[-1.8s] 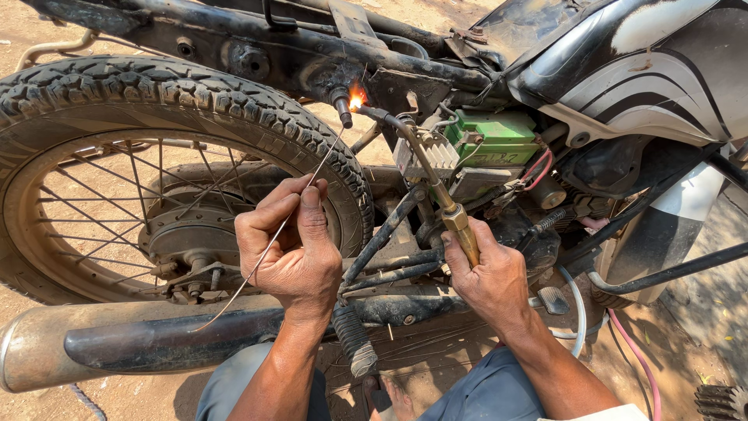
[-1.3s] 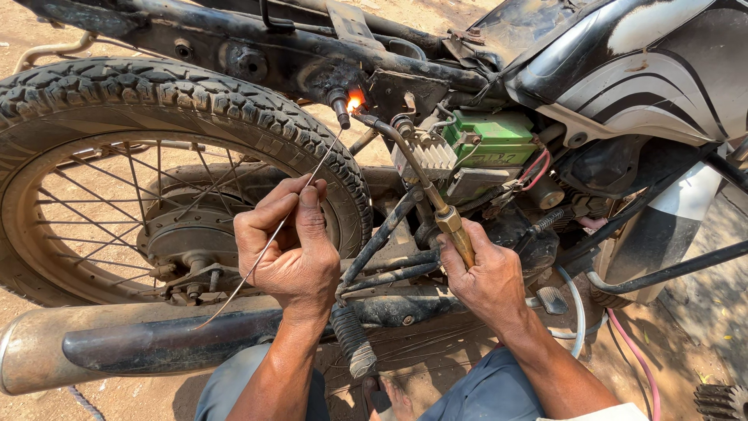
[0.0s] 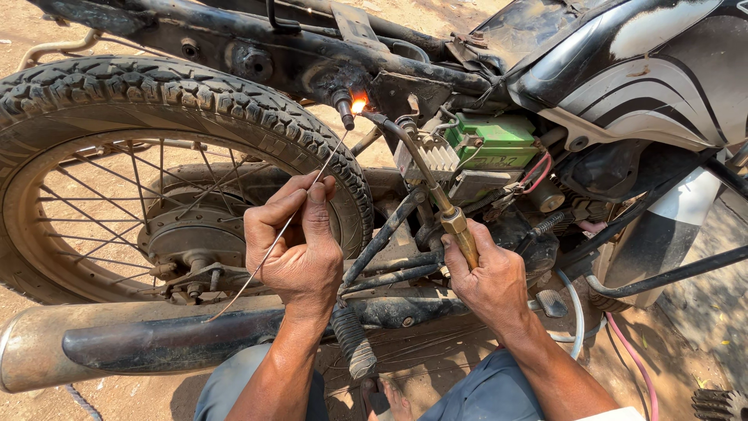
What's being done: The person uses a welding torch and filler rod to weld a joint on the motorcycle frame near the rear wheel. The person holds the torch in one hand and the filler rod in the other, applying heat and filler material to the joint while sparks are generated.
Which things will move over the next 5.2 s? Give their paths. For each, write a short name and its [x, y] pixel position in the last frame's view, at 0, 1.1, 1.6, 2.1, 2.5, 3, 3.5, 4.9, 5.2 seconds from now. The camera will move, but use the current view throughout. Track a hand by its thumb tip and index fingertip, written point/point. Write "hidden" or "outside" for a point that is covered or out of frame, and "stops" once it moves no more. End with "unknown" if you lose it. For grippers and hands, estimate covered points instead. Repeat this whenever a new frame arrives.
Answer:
thin metal filler rod: [285, 227] [283, 229] [285, 226] [286, 226] [287, 226] [287, 230] [284, 238] [318, 232] [318, 233]
left hand: [319, 192]/[301, 195] [317, 194]/[301, 195] [319, 190]/[306, 191] [319, 191]/[308, 191] [322, 191]/[309, 191] [313, 197]/[297, 201] [319, 207]/[293, 202] [344, 202]/[331, 198] [345, 202]/[333, 198]
right hand: [446, 241]/[455, 222] [445, 243]/[454, 223] [446, 243]/[456, 222] [448, 242]/[455, 222] [445, 242]/[455, 223] [451, 243]/[463, 220] [465, 243]/[475, 219] stops

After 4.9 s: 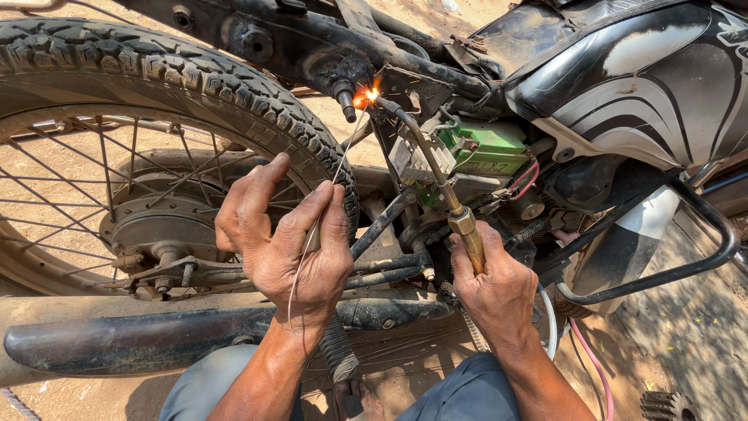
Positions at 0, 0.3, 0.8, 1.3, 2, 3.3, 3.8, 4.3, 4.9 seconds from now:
thin metal filler rod: [316, 227] [315, 228] [320, 224] [321, 221] [321, 214] [321, 213] [319, 222] [267, 219] [251, 223]
left hand: [344, 197]/[332, 191] [344, 197]/[333, 191] [346, 199]/[336, 191] [347, 198]/[336, 192] [347, 199]/[337, 190] [344, 195]/[333, 188] [340, 199]/[327, 194] [297, 207]/[276, 205] [299, 199]/[264, 198]
right hand: [455, 242]/[468, 220] [454, 244]/[466, 222] [455, 242]/[467, 222] [454, 243]/[467, 225] [452, 240]/[465, 222] [451, 243]/[458, 224] stops

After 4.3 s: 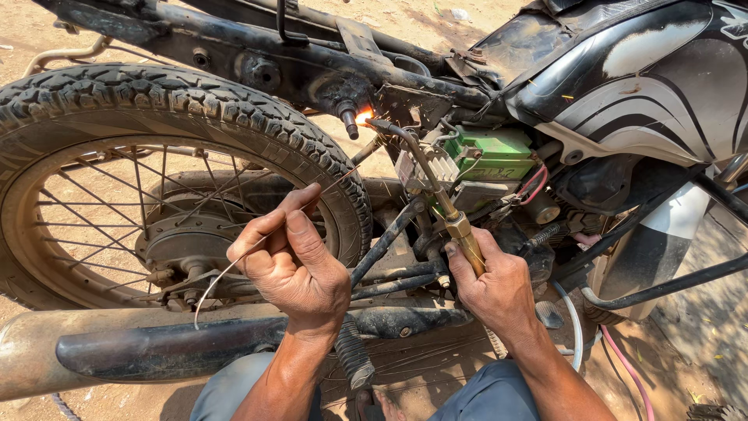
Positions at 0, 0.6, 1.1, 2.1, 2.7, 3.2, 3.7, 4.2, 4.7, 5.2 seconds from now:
brass gas welding torch: [458, 226] [457, 225] [491, 223] [524, 190] [520, 193] stops
thin metal filler rod: [275, 230] [260, 234] [270, 242] [319, 224] [319, 225] [319, 218] stops
left hand: [302, 218]/[282, 217] [303, 211]/[271, 211] [314, 215]/[287, 212] [334, 215]/[314, 219] [336, 214]/[313, 219] [337, 213]/[314, 218] [334, 212]/[311, 219] [335, 211]/[312, 216] stops
right hand: [450, 249]/[457, 230] [449, 248]/[458, 229] [477, 249]/[485, 229] [549, 250]/[583, 220] [546, 253]/[583, 230] [547, 252]/[586, 230] [543, 250]/[579, 228] [541, 252]/[581, 231] [538, 250]/[578, 228] [538, 255]/[574, 230]

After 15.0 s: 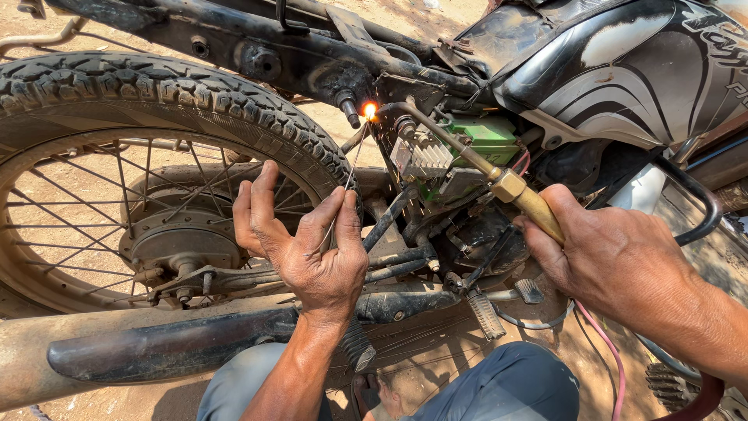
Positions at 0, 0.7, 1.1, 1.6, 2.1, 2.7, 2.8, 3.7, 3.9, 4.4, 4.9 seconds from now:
thin metal filler rod: [342, 196] [343, 194] [344, 193] [343, 192] [343, 193] [345, 193] [347, 194] [311, 213] [295, 208] [310, 198] [308, 196]
left hand: [355, 201]/[351, 202] [356, 199]/[349, 195] [357, 199]/[350, 197] [357, 197]/[351, 194] [357, 198]/[352, 195] [358, 197]/[352, 193] [358, 199]/[352, 194] [340, 205]/[307, 200] [312, 209]/[291, 202] [319, 209]/[304, 198] [313, 203]/[293, 194]
right hand: [528, 240]/[556, 217] [526, 239]/[553, 217] [527, 235]/[558, 217] [521, 239]/[548, 214] [523, 236]/[553, 210] [523, 238]/[552, 212] [522, 239]/[551, 212] [525, 244]/[550, 217] [517, 236]/[546, 211] [513, 233]/[540, 211] [519, 238]/[538, 210]

